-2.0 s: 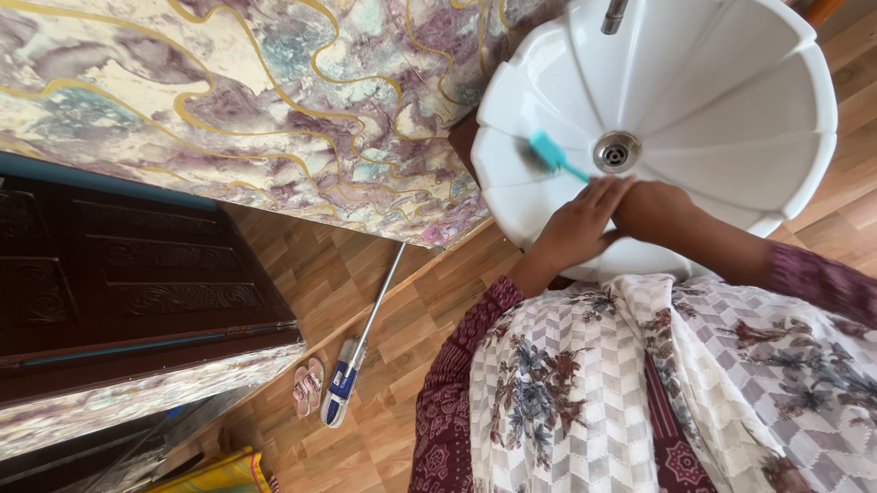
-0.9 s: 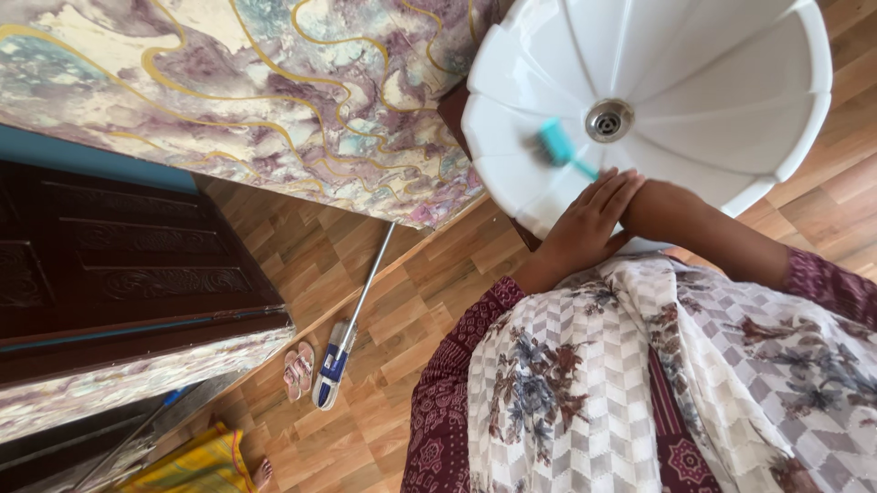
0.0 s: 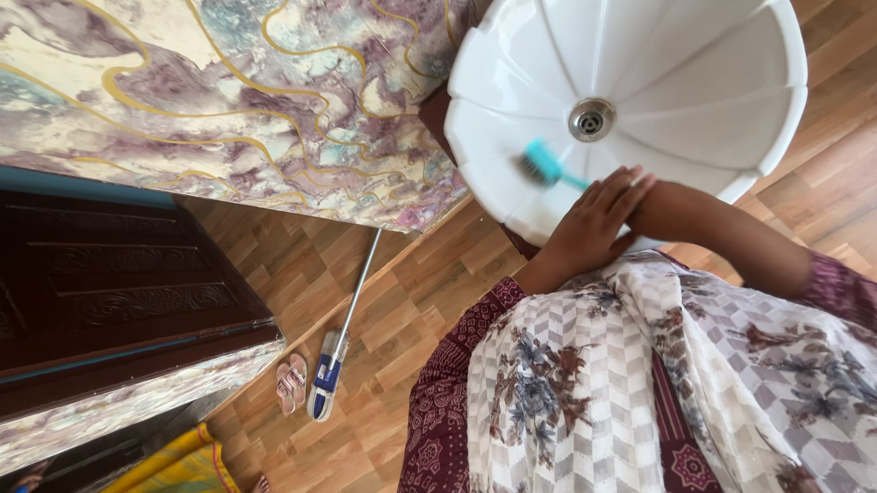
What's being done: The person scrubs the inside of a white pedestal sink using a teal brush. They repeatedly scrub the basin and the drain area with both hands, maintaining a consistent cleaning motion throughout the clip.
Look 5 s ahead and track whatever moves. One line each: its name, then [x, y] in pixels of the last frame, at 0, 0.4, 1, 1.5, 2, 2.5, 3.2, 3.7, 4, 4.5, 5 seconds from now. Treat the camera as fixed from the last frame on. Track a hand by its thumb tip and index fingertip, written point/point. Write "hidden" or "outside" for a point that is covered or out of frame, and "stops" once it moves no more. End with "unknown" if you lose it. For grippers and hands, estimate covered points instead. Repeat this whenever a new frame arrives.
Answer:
teal scrub brush: [562, 177] [569, 183] [608, 214] [645, 178] [673, 129] [659, 152] [643, 127] [615, 132] [659, 169] [656, 159] [648, 186]
left hand: [644, 231]/[650, 174] [643, 233]/[651, 178] [625, 227]/[635, 190] [653, 184]/[649, 166] [676, 137]/[668, 122] [680, 149]/[659, 118] [656, 145]/[642, 116] [641, 146]/[627, 117] [666, 171]/[655, 148] [669, 170]/[657, 145] [657, 192]/[657, 164]
right hand: [628, 226]/[630, 218] [639, 232]/[641, 227] [626, 234]/[631, 214] [658, 177]/[673, 176] [682, 124]/[694, 114] [666, 136]/[694, 123] [648, 149]/[655, 127] [640, 144]/[632, 131] [678, 162]/[680, 151] [679, 164]/[682, 153] [669, 189]/[662, 179]

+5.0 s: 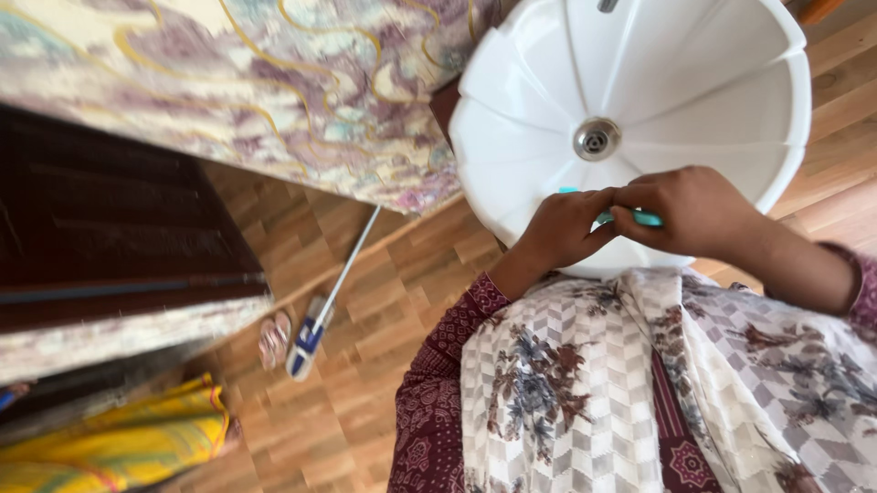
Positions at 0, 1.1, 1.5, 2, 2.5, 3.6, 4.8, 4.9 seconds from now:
teal scrub brush: [606, 214] [653, 305] [719, 357] [716, 417] [685, 424] [658, 407] [671, 366] [659, 373]
left hand: [615, 221]/[620, 194] [661, 345]/[681, 325] [723, 396]/[745, 378] [703, 441]/[733, 435] [674, 449]/[693, 436] [661, 444]/[675, 426] [662, 400]/[687, 383] [653, 408]/[673, 392]
right hand: [623, 220]/[619, 209] [668, 351]/[671, 334] [740, 406]/[738, 389] [721, 445]/[729, 447] [694, 452]/[694, 439] [676, 447]/[677, 430] [669, 405]/[676, 390] [665, 411]/[671, 399]

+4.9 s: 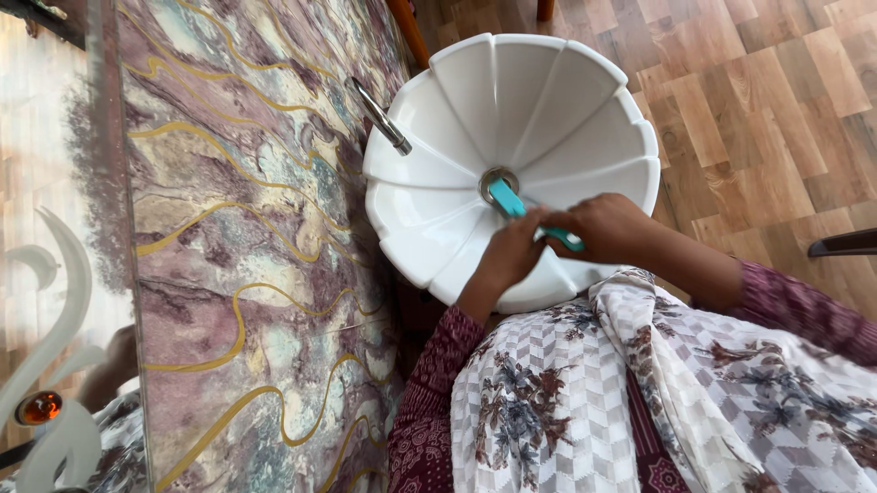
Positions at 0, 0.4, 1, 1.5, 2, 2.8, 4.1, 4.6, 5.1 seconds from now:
teal scrub brush: [523, 215] [515, 201] [520, 211] [537, 199] [555, 170] [571, 175] [598, 185] [560, 180] [547, 203]
left hand: [546, 239]/[546, 210] [542, 228]/[540, 200] [540, 236]/[542, 207] [565, 225]/[569, 198] [574, 184]/[580, 163] [596, 195]/[596, 169] [615, 221]/[623, 182] [574, 209]/[576, 173] [562, 225]/[567, 198]
right hand: [551, 247]/[547, 229] [543, 238]/[538, 219] [542, 247]/[536, 224] [564, 240]/[562, 217] [581, 192]/[582, 175] [597, 202]/[596, 180] [631, 220]/[620, 201] [591, 218]/[575, 197] [576, 237]/[566, 219]

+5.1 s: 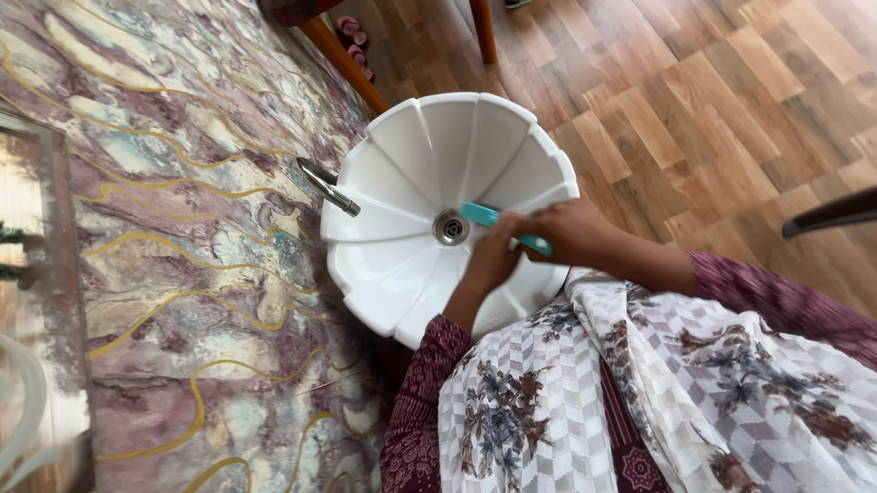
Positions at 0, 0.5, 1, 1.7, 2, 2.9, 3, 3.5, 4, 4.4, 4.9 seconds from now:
teal scrub brush: [503, 225] [475, 240] [455, 190] [439, 191] [429, 153] [354, 101] [330, 72] [301, 121] [259, 53] [270, 83] [190, 40]
left hand: [523, 244]/[524, 219] [495, 265]/[493, 226] [496, 233]/[470, 181] outside/[495, 475] unknown
right hand: [527, 252]/[518, 237] [497, 287]/[488, 263] [488, 230]/[471, 204] [466, 224]/[452, 202] [455, 191]/[446, 171] [404, 163]/[393, 134] [392, 140]/[381, 109] [385, 127]/[361, 97] [344, 72]/[311, 56] [319, 56]/[285, 46] [270, 37]/[250, 19]

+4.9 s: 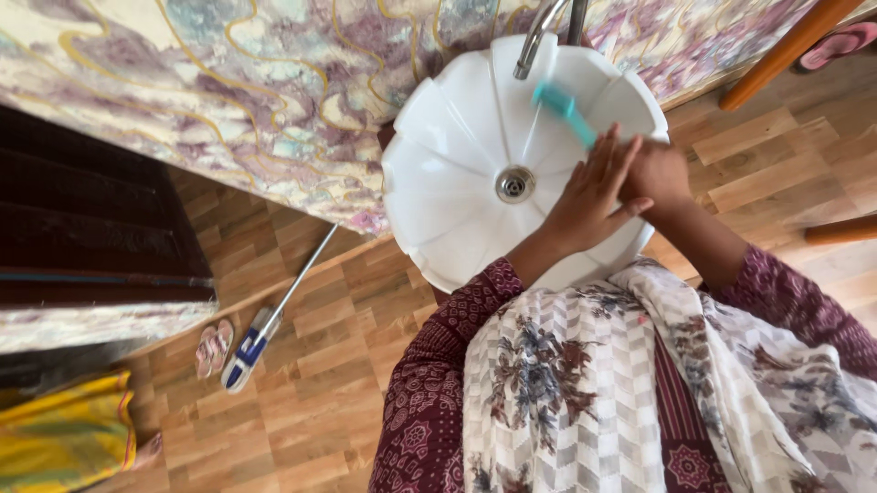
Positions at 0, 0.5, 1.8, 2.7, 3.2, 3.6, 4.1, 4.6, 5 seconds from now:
teal scrub brush: [578, 123] [577, 150] [543, 153] [542, 171] [525, 176] [556, 185] [580, 219] [621, 205] [610, 244]
left hand: [649, 208]/[638, 142] [659, 234]/[670, 178] [667, 187]/[638, 144] [670, 201]/[643, 160] [670, 204]/[649, 165] [653, 206]/[675, 182] [680, 266]/[700, 243] [678, 299]/[695, 275] [667, 290]/[703, 286]
right hand: [607, 167]/[611, 149] [617, 190]/[612, 163] [570, 179]/[557, 163] [577, 201]/[551, 185] [569, 199]/[549, 184] [585, 207]/[570, 193] [619, 223]/[602, 210] [653, 251]/[637, 224] [667, 276]/[637, 239]

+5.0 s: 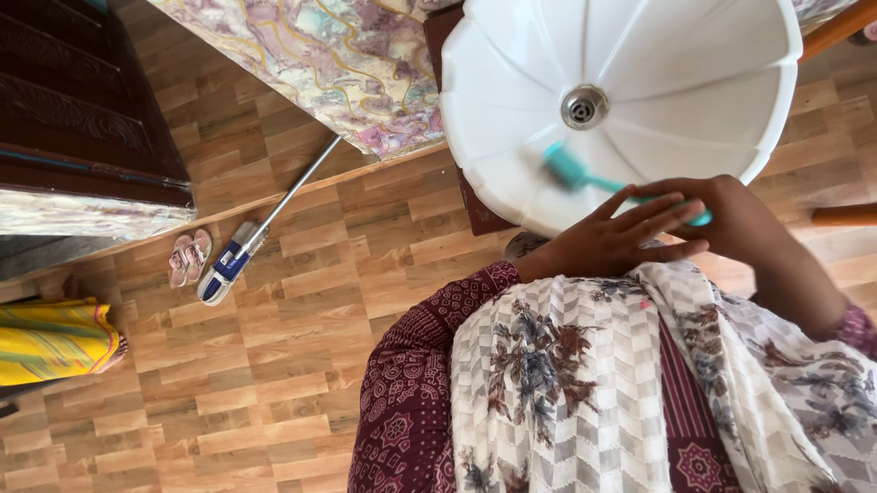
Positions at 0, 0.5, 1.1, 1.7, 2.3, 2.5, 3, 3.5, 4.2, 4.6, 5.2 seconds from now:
teal scrub brush: [611, 186] [630, 162] [641, 143] [616, 102] [631, 121] [647, 150] [662, 145] [619, 120] [637, 109] [655, 117] [632, 113]
left hand: [665, 242]/[708, 234] [660, 246]/[692, 203] [647, 154]/[655, 117] [612, 149]/[610, 130] [620, 185]/[609, 166] [645, 203]/[635, 182] [704, 185]/[705, 148] [655, 177]/[654, 142] [677, 159]/[663, 123] [675, 173]/[669, 142] [667, 171]/[651, 139]
right hand: [668, 227]/[642, 185] [662, 203]/[657, 166] [633, 153]/[644, 139] [608, 143]/[623, 133] [616, 163]/[621, 148] [641, 197]/[642, 156] [699, 151]/[672, 129] [651, 136]/[627, 132] [670, 109]/[638, 115] [684, 111]/[652, 122] [663, 109]/[631, 119]

